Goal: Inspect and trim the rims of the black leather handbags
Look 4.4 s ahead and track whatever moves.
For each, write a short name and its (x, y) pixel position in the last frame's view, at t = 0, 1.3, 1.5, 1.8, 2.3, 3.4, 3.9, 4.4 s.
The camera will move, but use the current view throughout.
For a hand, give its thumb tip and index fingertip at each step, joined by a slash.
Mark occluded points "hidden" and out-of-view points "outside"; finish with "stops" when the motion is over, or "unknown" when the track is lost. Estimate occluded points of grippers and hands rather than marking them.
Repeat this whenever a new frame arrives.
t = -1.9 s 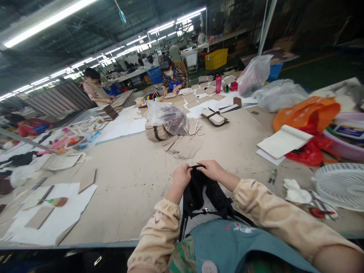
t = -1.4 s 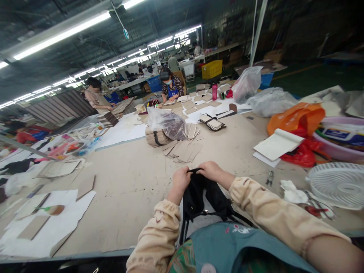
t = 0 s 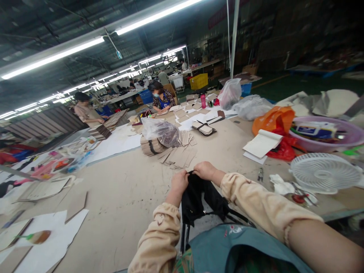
black leather handbag: (202, 199) (204, 199) (203, 198) (205, 198) (206, 197) (172, 193) (171, 188) (194, 184)
left hand: (188, 174)/(187, 176) (188, 175)/(187, 176) (188, 175)/(186, 176) (188, 175)/(187, 176) (188, 174)/(186, 176) (151, 185)/(155, 187) unknown
right hand: (193, 172)/(196, 173) (192, 173)/(195, 174) (192, 172)/(195, 173) (195, 173)/(197, 172) (197, 174)/(201, 175) (219, 193)/(215, 190) (208, 179)/(196, 181) (207, 181)/(201, 178)

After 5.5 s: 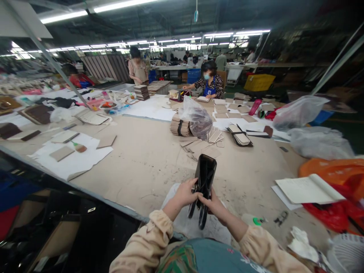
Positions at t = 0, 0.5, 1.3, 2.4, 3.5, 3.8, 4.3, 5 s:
black leather handbag: (204, 180) (200, 183) (203, 198) (198, 195) (199, 196) (200, 197) (201, 198) (202, 200)
left hand: (199, 194)/(199, 179) (197, 188)/(198, 181) (194, 197)/(194, 187) (193, 188)/(194, 186) (197, 187)/(198, 187) stops
right hand: (200, 196)/(204, 187) (190, 220)/(188, 214) (200, 198)/(199, 194) (204, 185)/(208, 189) (205, 185)/(209, 189) (208, 187)/(212, 190) (209, 185)/(212, 189) (208, 186)/(209, 187)

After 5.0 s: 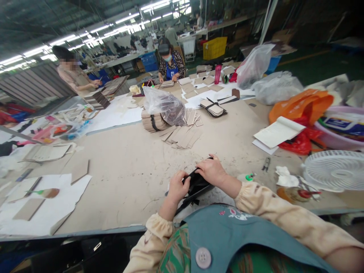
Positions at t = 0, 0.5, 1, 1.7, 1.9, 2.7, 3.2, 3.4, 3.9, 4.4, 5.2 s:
black leather handbag: (196, 187) (198, 185) (199, 182) (199, 183) (200, 182) (199, 183) (200, 182) (201, 182) (202, 179) stops
left hand: (189, 177)/(189, 177) (192, 172)/(192, 174) (191, 172)/(191, 175) (192, 173)/(192, 175) (196, 171)/(195, 170) (195, 169)/(195, 170) stops
right hand: (197, 171)/(199, 171) (201, 170)/(194, 161) (202, 167)/(200, 161) (202, 166)/(202, 165) (202, 166)/(201, 164) (204, 164)/(200, 159) (204, 164)/(202, 164) (204, 164)/(201, 162) (208, 169)/(206, 168) (207, 160)/(210, 161) (207, 159)/(210, 160)

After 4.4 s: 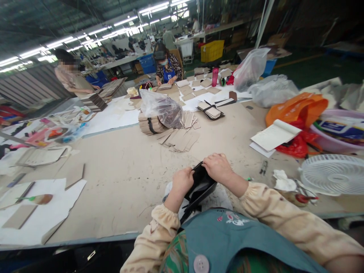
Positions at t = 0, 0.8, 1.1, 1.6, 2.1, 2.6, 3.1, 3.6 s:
left hand: (193, 172)/(191, 175) (193, 173)/(192, 177) (194, 173)/(193, 177) (199, 167)/(198, 169) (199, 168)/(198, 171) (199, 168)/(197, 171) (202, 169)/(198, 172) (201, 163)/(197, 166)
right hand: (204, 165)/(207, 166) (204, 164)/(207, 165) (205, 164)/(203, 162) (206, 164)/(206, 165) (207, 164)/(208, 165) (207, 165)/(206, 162) (207, 164)/(208, 165) (215, 168)/(215, 155)

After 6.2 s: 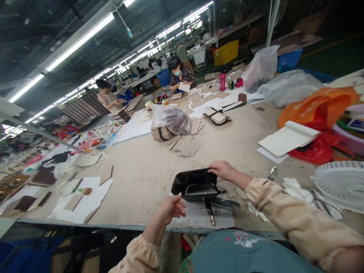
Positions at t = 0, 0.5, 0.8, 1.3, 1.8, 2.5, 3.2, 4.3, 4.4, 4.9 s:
left hand: (180, 193)/(183, 205) (193, 180)/(189, 175) (193, 178)/(190, 180) (191, 173)/(190, 175) (191, 172)/(189, 176) (191, 171)/(190, 173) stops
right hand: (208, 171)/(207, 172) (208, 171)/(206, 171) (206, 171)/(205, 171) (203, 174)/(202, 169) (201, 172)/(201, 173) (201, 169)/(202, 170) (203, 170)/(202, 169) (207, 164)/(206, 167) (207, 164)/(206, 166) (212, 159)/(214, 165)

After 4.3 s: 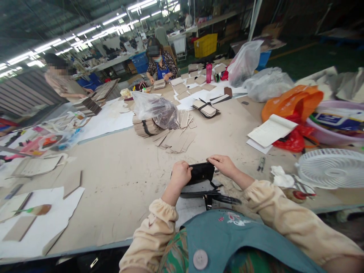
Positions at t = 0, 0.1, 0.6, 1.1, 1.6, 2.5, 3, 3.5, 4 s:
right hand: (209, 160)/(207, 164) (210, 161)/(207, 163) (214, 155)/(215, 160) (206, 162)/(205, 163) (207, 165)/(201, 162) (208, 165)/(205, 165) (209, 164)/(207, 163) (208, 164)/(205, 165) (207, 162)/(206, 164)

